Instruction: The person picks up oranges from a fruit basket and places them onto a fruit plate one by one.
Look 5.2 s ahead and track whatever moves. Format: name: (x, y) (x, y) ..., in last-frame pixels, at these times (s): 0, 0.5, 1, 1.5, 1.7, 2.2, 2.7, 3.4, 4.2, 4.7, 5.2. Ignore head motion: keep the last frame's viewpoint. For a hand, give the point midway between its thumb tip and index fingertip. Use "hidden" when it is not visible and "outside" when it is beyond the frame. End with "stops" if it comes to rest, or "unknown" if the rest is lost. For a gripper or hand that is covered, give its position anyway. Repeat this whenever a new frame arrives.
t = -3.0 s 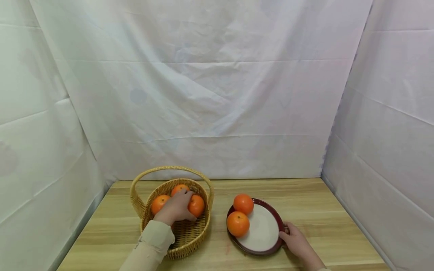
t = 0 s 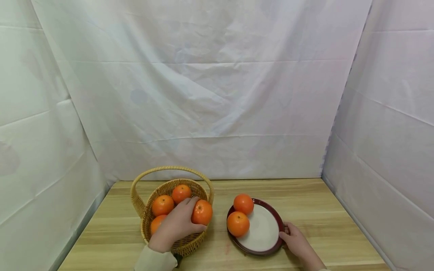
orange: (201, 212) (205, 215) (212, 218) (218, 224) (219, 226) (224, 232) (231, 238) (239, 245) (239, 242) (238, 235) (239, 230)
orange: (238, 224) (238, 224) (238, 224) (238, 224) (238, 224) (238, 224) (238, 224) (238, 224) (240, 218) (237, 213) (239, 210)
orange: (243, 204) (243, 204) (243, 204) (243, 204) (243, 204) (243, 204) (243, 204) (243, 204) (248, 202) (252, 201) (256, 202)
left hand: (203, 214) (207, 216) (214, 220) (219, 226) (221, 228) (226, 234) (233, 242) (243, 249) (243, 245) (241, 236) (241, 232)

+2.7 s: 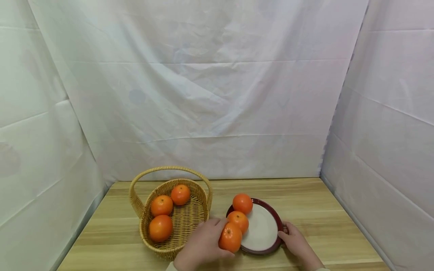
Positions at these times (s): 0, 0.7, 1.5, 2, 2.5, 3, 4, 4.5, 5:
orange: (230, 237) (238, 244) (238, 241) (237, 234) (238, 230) (238, 227) (237, 222) stops
orange: (237, 223) (237, 223) (239, 218) (236, 213) (238, 210) (239, 207) (243, 203) stops
orange: (243, 203) (243, 203) (247, 201) (251, 201) (255, 201) (259, 203) (264, 206) stops
left hand: (232, 241) (242, 249) (242, 245) (239, 236) (240, 232) (240, 228) (238, 222) (238, 221) unknown

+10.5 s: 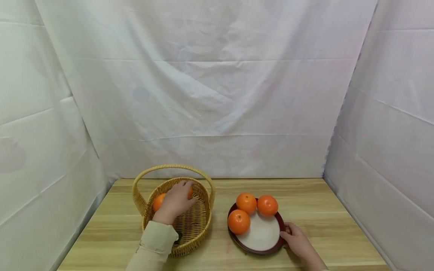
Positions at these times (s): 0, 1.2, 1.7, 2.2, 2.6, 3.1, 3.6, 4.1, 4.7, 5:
left hand: (195, 192) (184, 190) (184, 191) (184, 192) (184, 193) (184, 193) (186, 194) (186, 193) (189, 195) (190, 194)

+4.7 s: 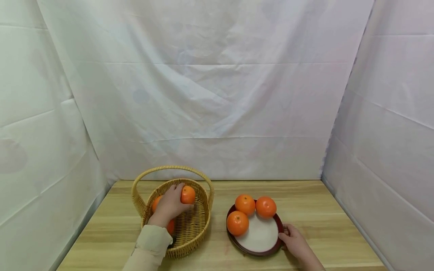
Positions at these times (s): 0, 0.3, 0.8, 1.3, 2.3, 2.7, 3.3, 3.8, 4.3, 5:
orange: (186, 196) (187, 195) (187, 194) (190, 198) (197, 211) (203, 216) (213, 224) (223, 232) (237, 243) (247, 249)
left hand: (188, 196) (189, 196) (190, 195) (193, 199) (201, 211) (207, 217) (217, 225) (228, 233) (243, 245) (252, 251)

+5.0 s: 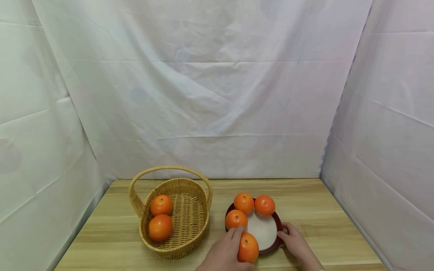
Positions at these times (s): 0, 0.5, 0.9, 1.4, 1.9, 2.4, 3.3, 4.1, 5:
orange: (236, 221) (236, 220) (236, 219) (236, 215) (236, 211) (238, 208) stops
orange: (246, 248) (246, 246) (245, 242) (244, 238) (242, 233) stops
orange: (244, 203) (244, 203) (245, 202) (249, 201) (253, 202) (257, 203) stops
orange: (264, 205) (265, 206) (266, 206) (273, 217) stops
left hand: (251, 250) (252, 249) (250, 244) (248, 238) (245, 233) (243, 230) (240, 231) (235, 231) (232, 226)

